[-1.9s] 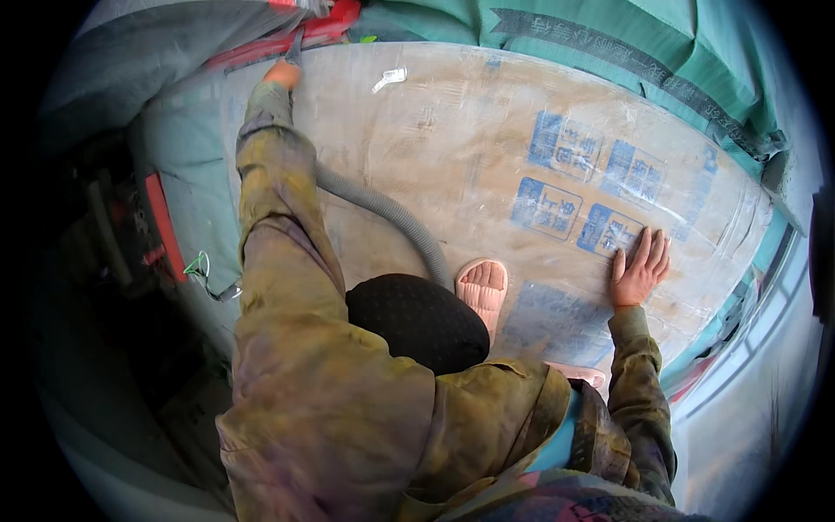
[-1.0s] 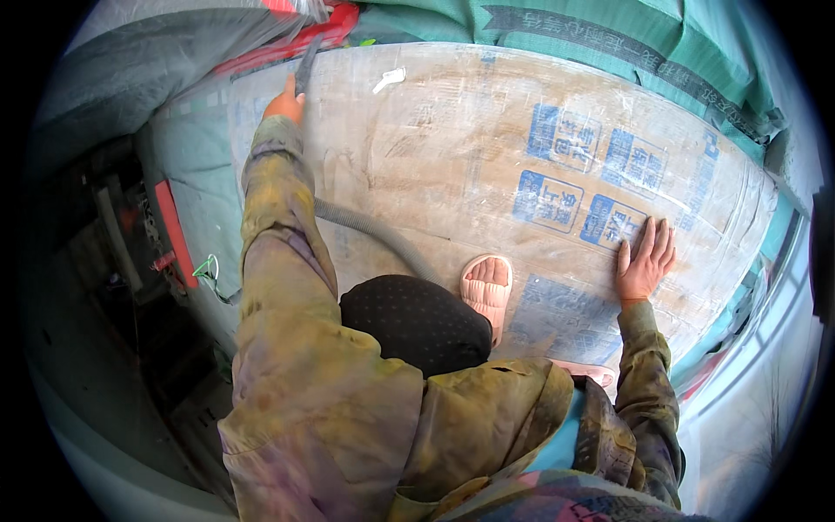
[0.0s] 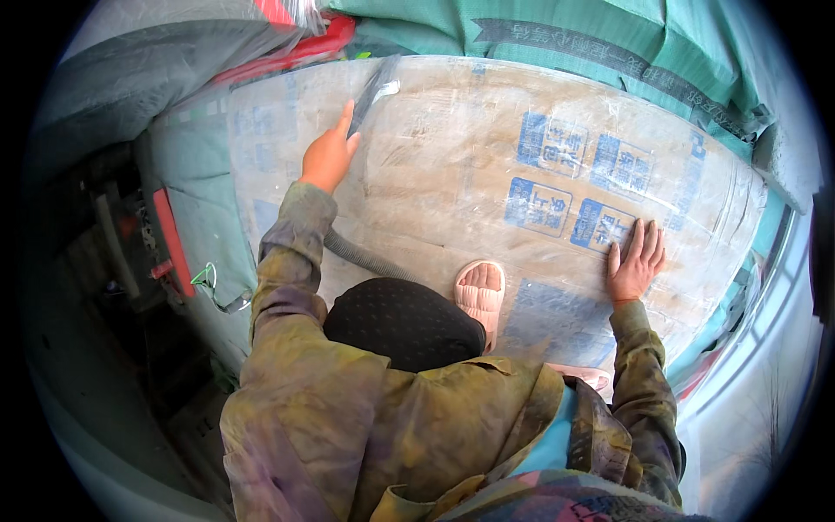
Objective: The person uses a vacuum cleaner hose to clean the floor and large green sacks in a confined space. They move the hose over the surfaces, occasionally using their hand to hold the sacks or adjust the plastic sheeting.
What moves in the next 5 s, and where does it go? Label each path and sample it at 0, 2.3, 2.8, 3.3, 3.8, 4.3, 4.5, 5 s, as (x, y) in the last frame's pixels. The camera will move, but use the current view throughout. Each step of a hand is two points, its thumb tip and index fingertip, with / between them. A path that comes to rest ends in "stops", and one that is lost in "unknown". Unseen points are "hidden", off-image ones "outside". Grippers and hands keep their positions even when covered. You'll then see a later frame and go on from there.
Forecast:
grey ribbed vacuum hose with nozzle: (342, 245) (381, 195) (409, 195) (414, 193) (475, 197) (437, 189) (447, 189) (456, 193)
left hand: (358, 134)/(349, 101) (358, 20)/outside (505, 30)/outside (514, 31)/outside outside (544, 21)/outside (567, 21)/outside (607, 48)/(638, 12)
right hand: (617, 244)/(642, 220) (613, 240)/(638, 216) (613, 239)/(640, 216) (611, 238)/(639, 214) (612, 238)/(639, 215) (612, 239)/(637, 216) (611, 239)/(637, 215) (603, 180)/(623, 153)

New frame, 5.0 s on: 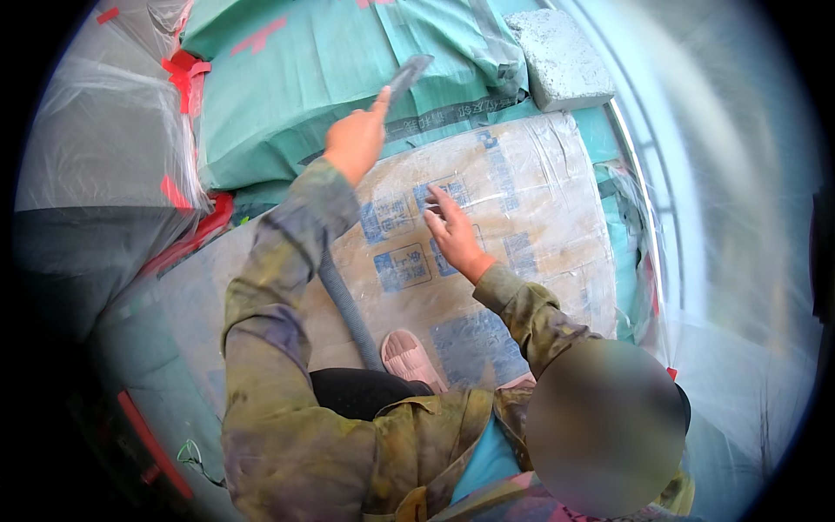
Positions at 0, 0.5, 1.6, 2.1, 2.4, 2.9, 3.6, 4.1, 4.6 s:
grey ribbed vacuum hose with nozzle: (333, 282) (443, 224) (533, 135) (497, 118) (504, 116) (450, 94) (405, 76) (410, 76) (476, 87)
left hand: (377, 129)/(384, 90) (472, 119)/(466, 100) (397, 67)/(378, 47) (398, 68)/(377, 52) (395, 68)/(374, 51) (392, 71)/(372, 53) (394, 74)/(376, 54) (391, 74)/(379, 57) (378, 81)/(368, 63)
right hand: (426, 215)/(431, 187) (461, 156)/(468, 146) outside/(536, 6) (485, 19)/(482, 25) (485, 31)/(480, 34) (463, 1)/(469, 4) (380, 6)/(379, 10) (401, 7)/(402, 5) (458, 8)/(456, 9)

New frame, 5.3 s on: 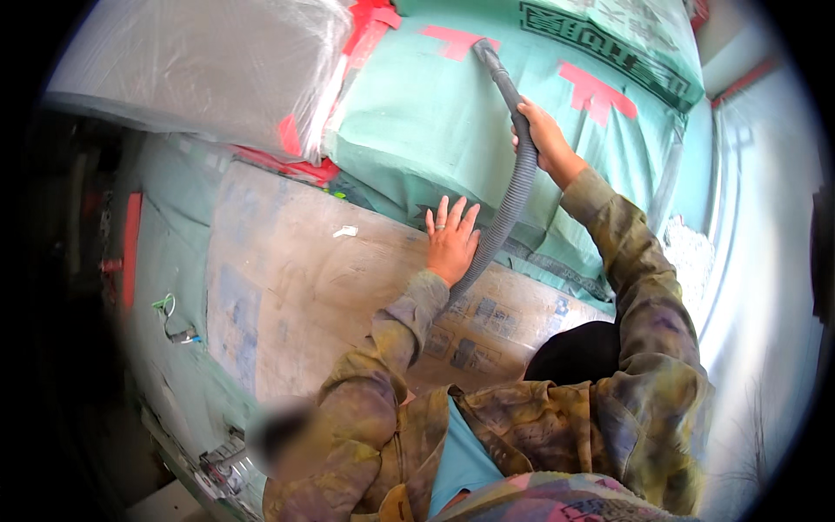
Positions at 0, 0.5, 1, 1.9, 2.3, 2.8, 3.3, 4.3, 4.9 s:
grey ribbed vacuum hose with nozzle: (517, 193) (436, 182) (453, 222) (471, 261) (481, 271) (494, 288) (528, 311) (540, 255) (593, 264)
left hand: (478, 233)/(476, 206) (438, 239)/(424, 219) (450, 309)/(439, 282) (456, 376)/(444, 355) (453, 367)/(438, 340) (469, 392)/(466, 371) (468, 404)/(467, 395) (435, 357)/(434, 339) (463, 343)/(465, 316)
right hand: (521, 107)/(517, 98) (437, 62)/(436, 58) (412, 117)/(406, 112) (412, 154)/(405, 148) (478, 133)/(480, 116) (422, 209)/(417, 202) (479, 232)/(468, 209) (589, 182)/(587, 165) (681, 221)/(682, 220)

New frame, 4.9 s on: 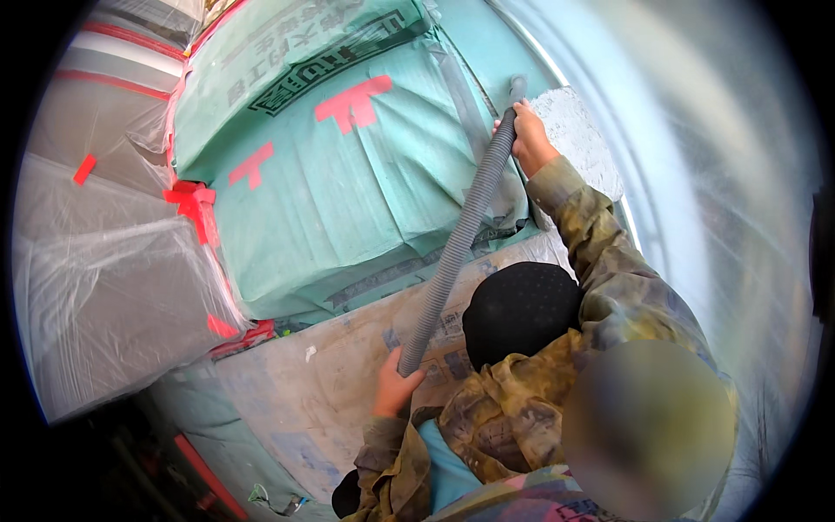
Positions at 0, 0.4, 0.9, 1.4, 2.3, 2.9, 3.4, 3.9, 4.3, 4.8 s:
grey ribbed vacuum hose with nozzle: (467, 224) (476, 207) (478, 179) (490, 160) (463, 119) (498, 118) (496, 123) (513, 131) (539, 179) (577, 231)
left hand: (425, 370)/(414, 349) (438, 377)/(425, 354) (438, 411)/(426, 396) (417, 215)/(390, 191) unknown
right hand: (516, 105)/(522, 101) (514, 65)/(515, 61) (499, 27)/(496, 35) (489, 16)/(488, 15) outside (479, 19)/(478, 20) (495, 15)/(496, 16) (483, 25)/(478, 28) (519, 63)/(514, 65) (560, 122)/(552, 122)

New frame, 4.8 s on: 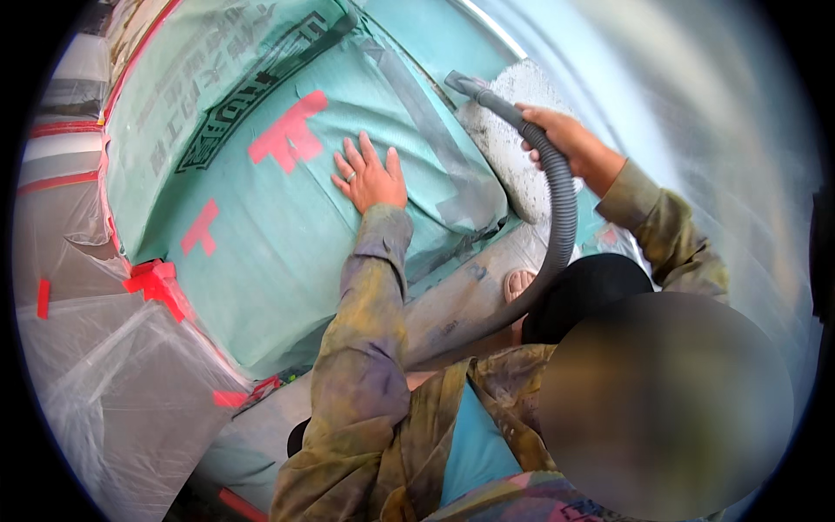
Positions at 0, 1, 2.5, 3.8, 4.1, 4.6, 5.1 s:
grey ribbed vacuum hose with nozzle: (562, 228) (559, 222) (513, 190) (561, 211) (605, 211) (588, 206) (538, 177)
right hand: (528, 114)/(515, 110) (484, 112)/(472, 97) (432, 59)/(422, 59) (446, 62)/(441, 60) (485, 88)/(481, 91) (487, 65)/(487, 71) (515, 54)/(502, 54)

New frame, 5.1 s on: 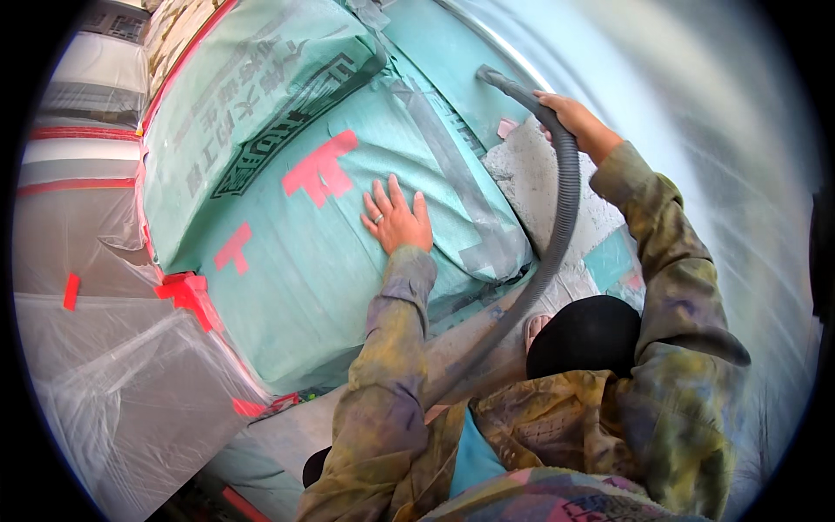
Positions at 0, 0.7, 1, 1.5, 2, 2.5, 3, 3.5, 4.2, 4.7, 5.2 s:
grey ribbed vacuum hose with nozzle: (564, 224) (532, 192) (528, 185) (442, 232) (327, 314) (475, 215) (434, 309) (454, 385) (420, 423) (386, 384) (373, 347)
left hand: (419, 195)/(391, 176) (417, 196)/(388, 177) (418, 195)/(388, 177) (372, 233)/(341, 216) (314, 293)/(280, 285) (384, 422)/(366, 408) (425, 415)/(411, 419) (389, 408)/(378, 405) (357, 413)/(337, 405) (282, 381)/(264, 376) (314, 382)/(293, 343)
right hand: (544, 97)/(531, 96) (466, 38)/(460, 44) (430, 78)/(410, 61) (289, 110)/(287, 111) (213, 267)/(197, 243) (283, 37)/(287, 51) outside/(308, 5) (263, 118)/(262, 110) (254, 285)/(252, 261) (266, 182)/(261, 164) (303, 115)/(315, 128)

